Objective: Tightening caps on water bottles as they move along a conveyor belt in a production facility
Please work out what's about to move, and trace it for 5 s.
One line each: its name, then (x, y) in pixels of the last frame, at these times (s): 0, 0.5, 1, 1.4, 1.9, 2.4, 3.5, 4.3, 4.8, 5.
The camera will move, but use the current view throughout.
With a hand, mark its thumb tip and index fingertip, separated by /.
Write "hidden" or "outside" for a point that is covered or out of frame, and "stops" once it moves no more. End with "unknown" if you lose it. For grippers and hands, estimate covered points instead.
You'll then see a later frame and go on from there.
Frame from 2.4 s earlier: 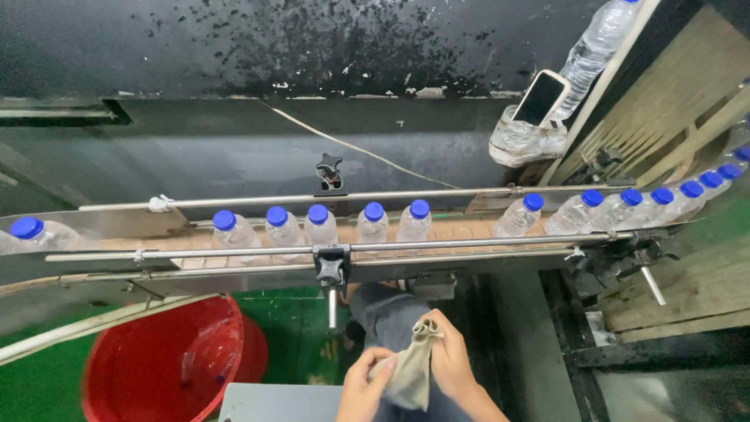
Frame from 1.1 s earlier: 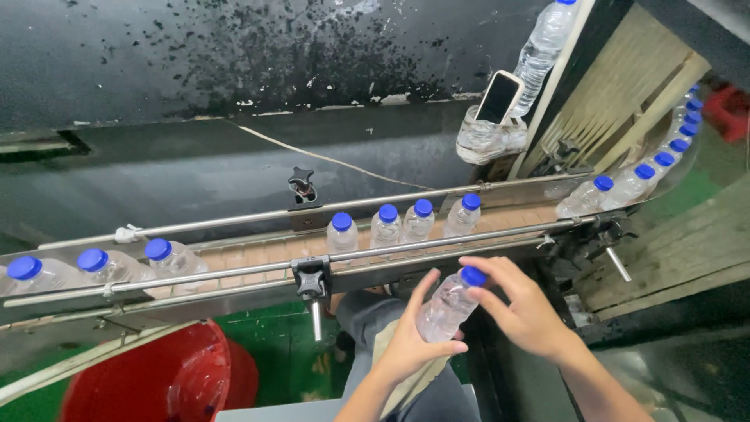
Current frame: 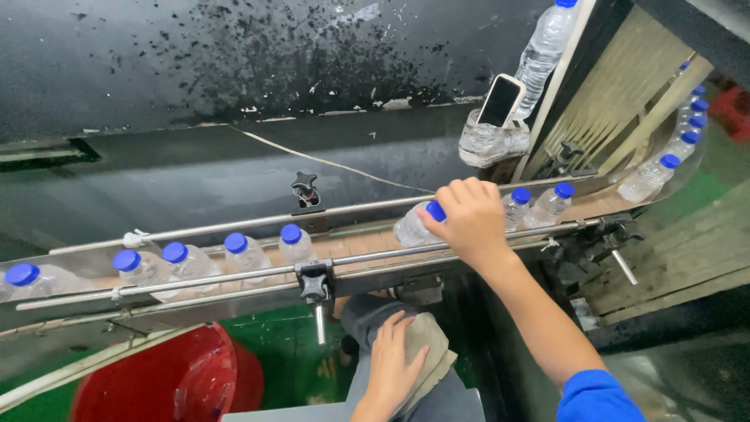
beige cloth glove: (427, 352) (412, 356) (354, 357) (326, 322) stops
clear bottle with blue cap: (420, 223) (451, 211) (451, 211) (451, 211) (451, 211) (451, 211) (451, 211) hidden hidden hidden
clear bottle with blue cap: (298, 249) (298, 249) (298, 249) (298, 249) (473, 217) (475, 290) (480, 251) (438, 227) hidden hidden
clear bottle with blue cap: hidden hidden (67, 275) (67, 275) (67, 275) (67, 275) (67, 275) (396, 227) (421, 229) (438, 240)
left hand: (426, 347)/(414, 319) (387, 366)/(382, 361) (331, 368)/(331, 367) (289, 333)/(268, 317) (440, 292)/(422, 255) (474, 315)/(473, 275) (483, 283)/(476, 246) (408, 228)/(389, 207) (445, 226)/(430, 206) (458, 255)/(449, 210)
right hand: (417, 209)/(446, 208) (416, 298)/(410, 293) (394, 335)/(399, 337) (400, 268)/(400, 249) (487, 215)/(496, 186) (494, 278)/(500, 271) (501, 250)/(511, 210) (454, 196)/(450, 188) (428, 225)/(430, 202) (440, 218)/(444, 207)

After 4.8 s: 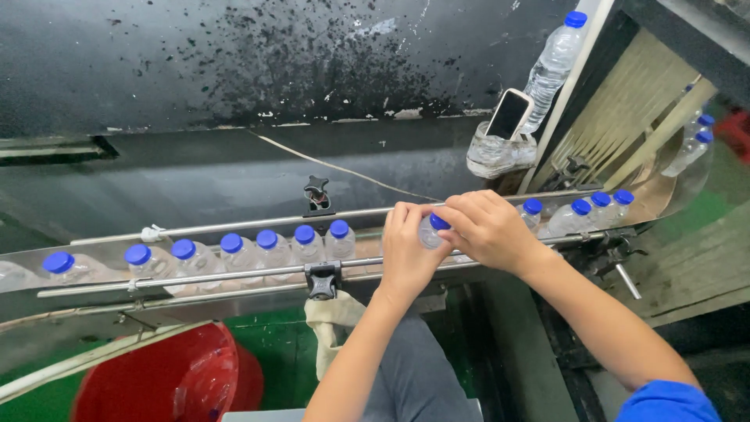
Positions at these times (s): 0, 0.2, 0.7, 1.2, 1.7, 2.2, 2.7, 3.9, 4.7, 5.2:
clear bottle with blue cap: (431, 231) (447, 242) (458, 227) hidden hidden hidden hidden hidden hidden hidden
clear bottle with blue cap: (340, 243) (340, 243) (340, 243) (437, 234) (461, 235) (479, 237) (403, 229) (489, 227) hidden hidden
clear bottle with blue cap: hidden hidden hidden hidden hidden hidden (505, 229) (487, 285) (449, 228) (449, 228)
clear bottle with blue cap: hidden (189, 268) (189, 268) (189, 268) (189, 268) (189, 268) (189, 268) (189, 268) (532, 215) (366, 408)
left hand: (450, 235)/(436, 215) (463, 263)/(455, 220) (474, 244)/(446, 205) (395, 249)/(388, 206) (477, 255)/(462, 207) (482, 260)/(474, 226) (409, 241)/(394, 205) (478, 312)/(466, 283) (442, 240)/(410, 212) (378, 420)/(371, 381)
right hand: (435, 233)/(437, 211) (446, 227)/(450, 217) (459, 197)/(467, 196) (430, 212)/(434, 198) (469, 232)/(459, 208) (481, 216)/(495, 211) (508, 220)/(506, 205) (501, 264)/(498, 282) (534, 217)/(530, 192) (440, 306)/(426, 284)

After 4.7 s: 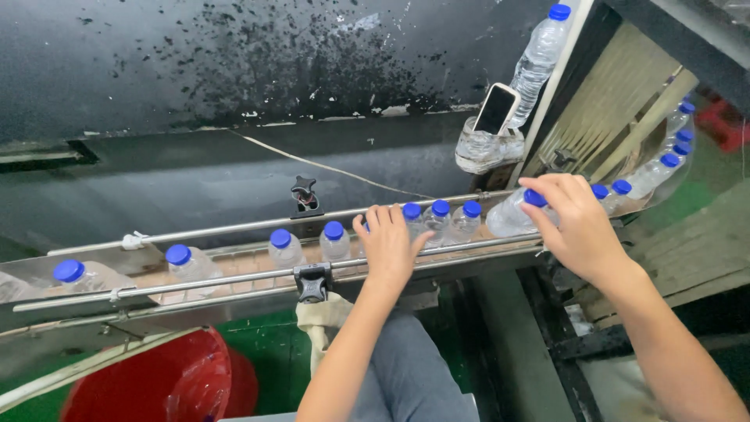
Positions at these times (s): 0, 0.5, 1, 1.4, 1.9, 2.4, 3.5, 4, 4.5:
clear bottle with blue cap: (514, 213) (358, 408) hidden hidden hidden hidden hidden hidden hidden
clear bottle with blue cap: (335, 245) (335, 245) (335, 245) (448, 227) (431, 361) (455, 286) hidden hidden hidden
clear bottle with blue cap: hidden (84, 314) (84, 314) (84, 314) (84, 314) (84, 314) (303, 293) (346, 262) (379, 263)
left hand: (430, 236)/(398, 209) (372, 418)/(364, 380) outside/(234, 415) (405, 399)/(395, 351) (434, 394)/(426, 369) (429, 331)/(400, 282) (377, 259)/(351, 225) (397, 243)/(370, 220) (304, 210)/(290, 189)
right hand: (521, 210)/(517, 185) (430, 303)/(416, 281) (423, 231)/(417, 209) (461, 242)/(460, 208) (455, 352)/(459, 326) (482, 264)/(496, 272) (348, 245)/(328, 224) (374, 205)/(379, 204) (370, 213)/(365, 197)

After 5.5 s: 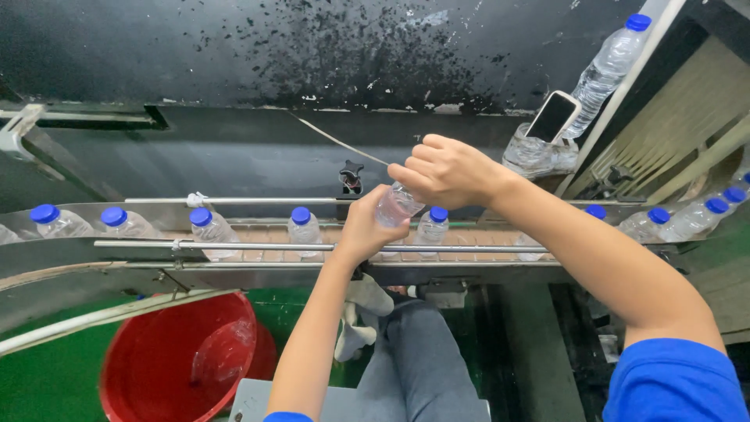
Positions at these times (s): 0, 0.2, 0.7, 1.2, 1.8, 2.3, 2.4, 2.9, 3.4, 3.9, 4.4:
clear bottle with blue cap: (398, 204) (397, 194) (408, 199) (429, 232) (488, 223) (488, 223) (488, 223) hidden hidden hidden hidden
left hand: (412, 226)/(402, 196) (399, 219)/(386, 186) (417, 220)/(389, 186) (392, 192)/(377, 190) (387, 201)/(381, 197) (363, 215)/(368, 202) (364, 211)/(367, 202) (371, 207)/(364, 200) (379, 207)/(374, 202) (386, 219)/(381, 206) (391, 217)/(390, 206)
right hand: (407, 180)/(389, 171) (407, 166)/(404, 161) (422, 164)/(416, 156) (433, 217)/(439, 195) (475, 242)/(474, 251) stops

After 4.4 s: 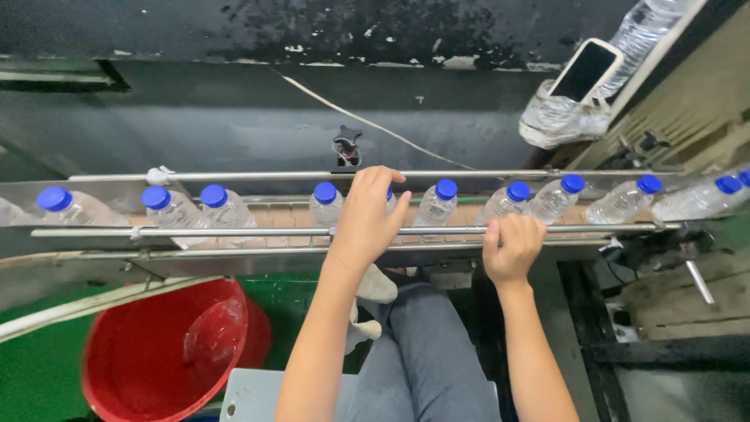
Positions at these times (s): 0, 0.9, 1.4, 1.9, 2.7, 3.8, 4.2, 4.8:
left hand: (403, 194)/(401, 181) (396, 190)/(387, 178) (397, 192)/(379, 178) (397, 204)/(400, 181) (402, 193)/(400, 179) (360, 195)/(368, 173) (393, 194)/(387, 181) (373, 194)/(379, 176)

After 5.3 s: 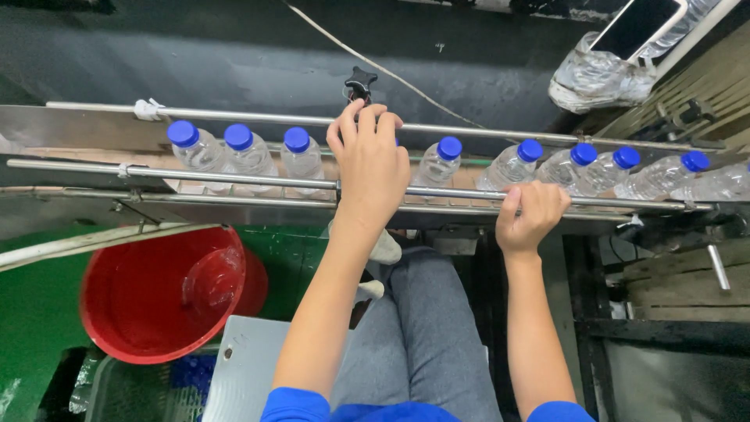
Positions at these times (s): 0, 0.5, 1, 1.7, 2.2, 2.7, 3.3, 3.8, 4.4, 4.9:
clear bottle with blue cap: (302, 161) (302, 161) (302, 161) (472, 131) (472, 122) (461, 161) (523, 165) hidden hidden hidden
clear bottle with blue cap: hidden hidden hidden hidden hidden hidden (575, 169) (500, 121) (496, 122) (494, 173)
left hand: (386, 150)/(397, 130) (371, 148)/(385, 128) (398, 110)/(408, 88) (487, 146)/(468, 81) (459, 154)/(455, 109) (470, 124)/(451, 105) (478, 130)/(461, 119) (488, 159)/(481, 112) (491, 149)/(474, 95) (481, 125)/(461, 99)
right hand: (512, 187)/(506, 199) (519, 192)/(509, 200) (520, 184)/(506, 191) (486, 111)/(497, 81) (512, 92)/(503, 86) (464, 127)/(481, 127) (590, 146)/(594, 127) (550, 91)/(548, 67) (557, 82)/(544, 77) (481, 146)/(498, 131)

